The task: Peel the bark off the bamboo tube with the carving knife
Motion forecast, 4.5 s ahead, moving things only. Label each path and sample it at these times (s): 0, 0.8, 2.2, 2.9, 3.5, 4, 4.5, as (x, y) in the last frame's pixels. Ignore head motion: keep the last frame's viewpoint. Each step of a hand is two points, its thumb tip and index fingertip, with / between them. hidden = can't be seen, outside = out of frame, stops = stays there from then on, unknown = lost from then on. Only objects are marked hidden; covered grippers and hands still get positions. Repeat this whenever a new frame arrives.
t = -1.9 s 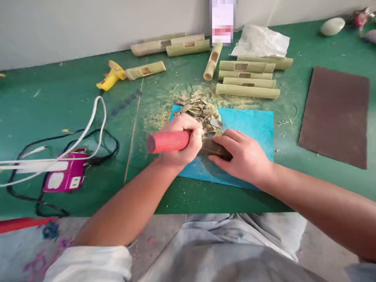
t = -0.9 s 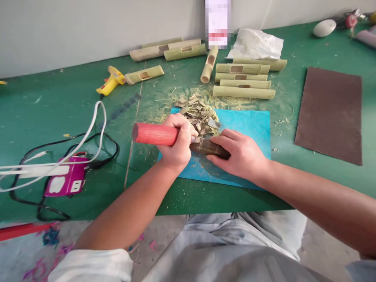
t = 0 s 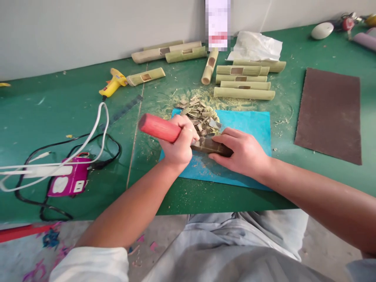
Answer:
red-handled carving knife: (170, 133) (181, 130) (183, 139) (173, 135) (183, 138) (175, 129) (181, 130)
left hand: (193, 125)/(192, 139) (200, 125)/(194, 139) (204, 126)/(201, 135) (194, 122)/(195, 133) (204, 125)/(200, 138) (199, 116)/(197, 130) (204, 121)/(201, 132)

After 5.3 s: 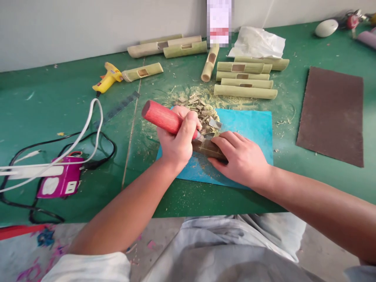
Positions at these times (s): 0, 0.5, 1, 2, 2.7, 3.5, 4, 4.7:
red-handled carving knife: (173, 125) (178, 129) (186, 137) (177, 129) (175, 128) (176, 128) (180, 133) (168, 131)
left hand: (194, 114)/(197, 128) (200, 119)/(198, 131) (211, 131)/(203, 132) (200, 117)/(197, 128) (195, 124)/(192, 136) (201, 126)/(196, 138) (203, 122)/(200, 132) (191, 118)/(191, 131)

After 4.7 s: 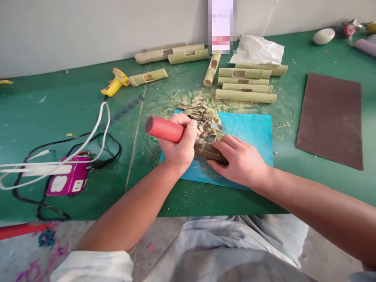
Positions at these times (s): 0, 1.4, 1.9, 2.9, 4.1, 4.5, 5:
red-handled carving knife: (173, 132) (179, 132) (151, 140) (183, 144) (183, 143) (189, 139) (192, 130)
left hand: (194, 121)/(194, 133) (201, 127)/(195, 141) (181, 126)/(186, 136) (207, 138)/(205, 141) (208, 139)/(206, 142) (212, 145)/(209, 145) (202, 152)/(206, 140)
right hand: (212, 158)/(214, 150) (211, 159)/(213, 151) (220, 155)/(211, 147) (222, 157)/(215, 148) (219, 158)/(216, 145) stops

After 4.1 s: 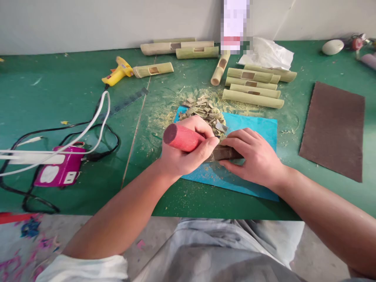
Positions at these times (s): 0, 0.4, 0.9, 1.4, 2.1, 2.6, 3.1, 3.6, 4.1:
red-handled carving knife: (190, 141) (196, 138) (199, 129) (185, 124) (131, 99) (143, 99) (160, 106) (183, 111) (194, 119)
dark brown bamboo tube: (219, 153) (219, 153) (218, 153) (215, 154) (206, 145) (235, 130) (231, 158) (229, 160) (225, 166)
left hand: (217, 139)/(213, 142) (220, 146)/(216, 145) (208, 152)/(214, 140) (211, 133)/(209, 126) (119, 67)/(149, 95) (142, 77)/(160, 98) (171, 86)/(179, 108) (211, 126)/(203, 110) (222, 132)/(215, 124)
right hand: (222, 159)/(220, 146) (222, 159)/(220, 147) (220, 159)/(220, 147) (219, 160)/(220, 146) (205, 155)/(202, 150) (247, 111)/(246, 115) (252, 145)/(251, 147) (244, 152)/(247, 148) (247, 172)/(245, 156)

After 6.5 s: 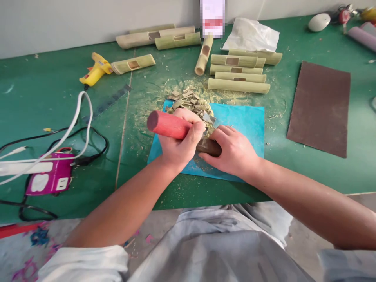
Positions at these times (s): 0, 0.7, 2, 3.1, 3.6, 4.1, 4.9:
red-handled carving knife: (176, 128) (182, 130) (178, 137) (177, 121) (176, 126) (175, 124) (182, 133)
left hand: (200, 124)/(199, 130) (207, 123)/(202, 132) (204, 127)/(198, 142) (202, 120)/(196, 136) (202, 115)/(197, 130) (203, 118)/(192, 137) (203, 120)/(196, 138)

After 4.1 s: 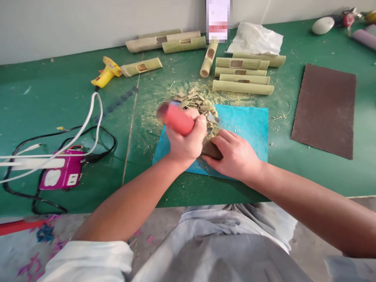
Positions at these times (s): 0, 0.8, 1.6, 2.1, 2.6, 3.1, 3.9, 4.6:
red-handled carving knife: (182, 123) (189, 131) (142, 109) (173, 140) (170, 146) (170, 148) (168, 153) (166, 157)
left hand: (209, 117)/(198, 136) (209, 119)/(201, 136) (156, 95)/(180, 116) (200, 144)/(200, 139) (199, 150)/(198, 143) (201, 155)/(200, 144) (201, 154)/(203, 147) (198, 152)/(200, 150)
right hand: (206, 153)/(214, 151) (206, 152)/(214, 150) (218, 147)/(210, 137) (211, 154)/(208, 140) (211, 155)/(209, 141) stops

